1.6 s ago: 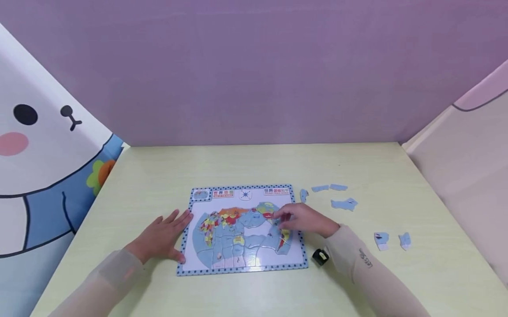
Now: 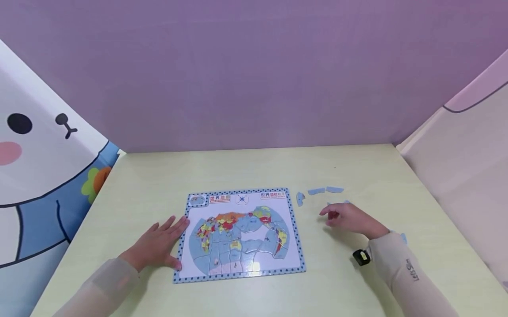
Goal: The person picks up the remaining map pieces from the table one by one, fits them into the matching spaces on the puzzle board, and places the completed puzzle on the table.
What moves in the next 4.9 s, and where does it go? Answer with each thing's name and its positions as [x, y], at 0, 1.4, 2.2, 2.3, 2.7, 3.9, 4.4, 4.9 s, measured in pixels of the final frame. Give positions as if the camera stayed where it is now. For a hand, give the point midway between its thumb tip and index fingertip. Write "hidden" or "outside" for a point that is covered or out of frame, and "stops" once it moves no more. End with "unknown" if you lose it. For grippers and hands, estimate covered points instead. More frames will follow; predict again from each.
long light-blue puzzle piece: hidden [341, 207] [341, 207] [341, 206] [341, 207] [327, 209] [319, 209] [314, 215]
right hand: [322, 221] [343, 207] [347, 209] [347, 209] [348, 209] [336, 206] [327, 206] [321, 213]

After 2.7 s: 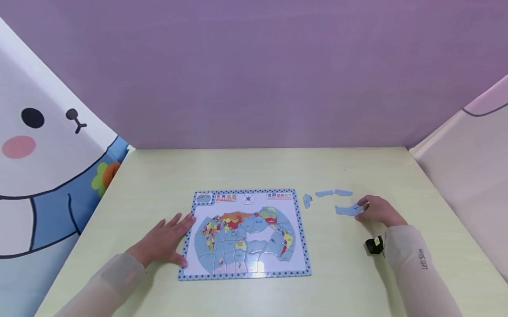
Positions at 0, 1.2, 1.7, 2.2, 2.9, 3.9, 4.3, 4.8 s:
long light-blue puzzle piece: [349, 210] [335, 213] [327, 212] [321, 218] [316, 223] [292, 223] [285, 228] [279, 228]
right hand: [357, 212] [344, 209] [335, 209] [329, 216] [323, 218] [299, 216] [289, 220] [285, 220]

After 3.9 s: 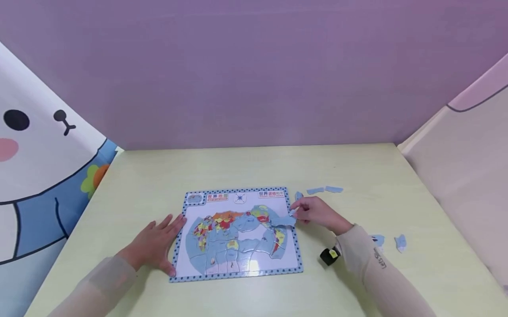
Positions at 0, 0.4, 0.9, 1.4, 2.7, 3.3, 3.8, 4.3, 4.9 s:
long light-blue puzzle piece: [283, 221] [276, 227] [271, 227] [261, 228] [251, 232] stops
right hand: [291, 213] [281, 218] [277, 218] [268, 219] [257, 226] stops

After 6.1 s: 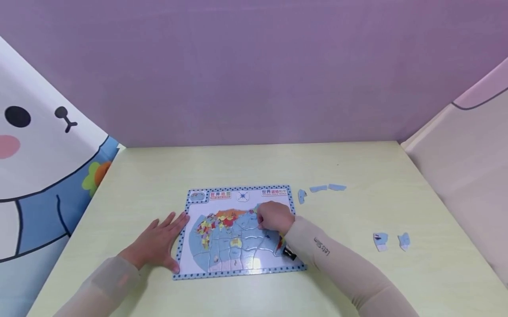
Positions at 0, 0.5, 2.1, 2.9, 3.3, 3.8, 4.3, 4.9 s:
blue and white puzzle piece with dark mark: [380, 241] [380, 241] [387, 257] [377, 247] [363, 259] [344, 255] [333, 250] [309, 244]
right hand: [259, 229] [262, 229] [386, 250] [373, 245] [366, 250] [349, 248] [338, 244] [316, 237]

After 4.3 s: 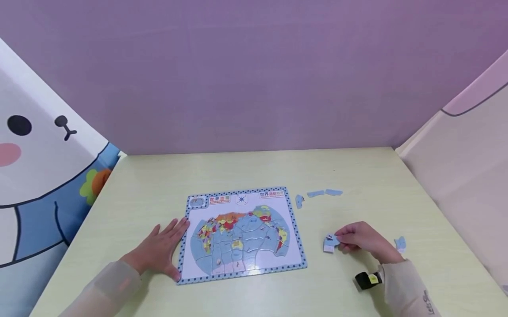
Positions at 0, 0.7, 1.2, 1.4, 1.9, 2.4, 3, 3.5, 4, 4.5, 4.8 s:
blue and white puzzle piece with dark mark: [330, 243] [309, 238] [297, 242] [292, 242] [277, 248] [263, 253] [266, 254] [264, 258] stops
right hand: [334, 240] [313, 234] [302, 236] [296, 237] [280, 240] [269, 247] [270, 248] [268, 253] [266, 255] stops

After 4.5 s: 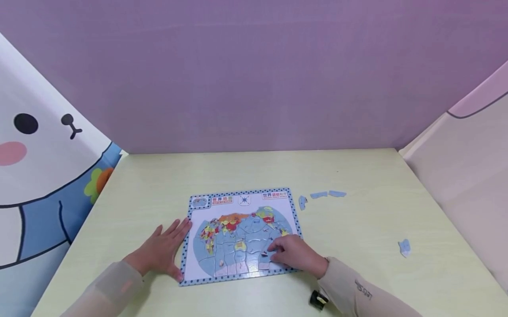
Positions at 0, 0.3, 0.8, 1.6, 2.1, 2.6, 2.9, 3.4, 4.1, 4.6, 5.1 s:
right hand: [266, 258] [266, 259] [267, 258] [266, 260] [266, 260] [276, 251] [283, 247] [299, 241] [320, 239] [334, 235] [338, 238]

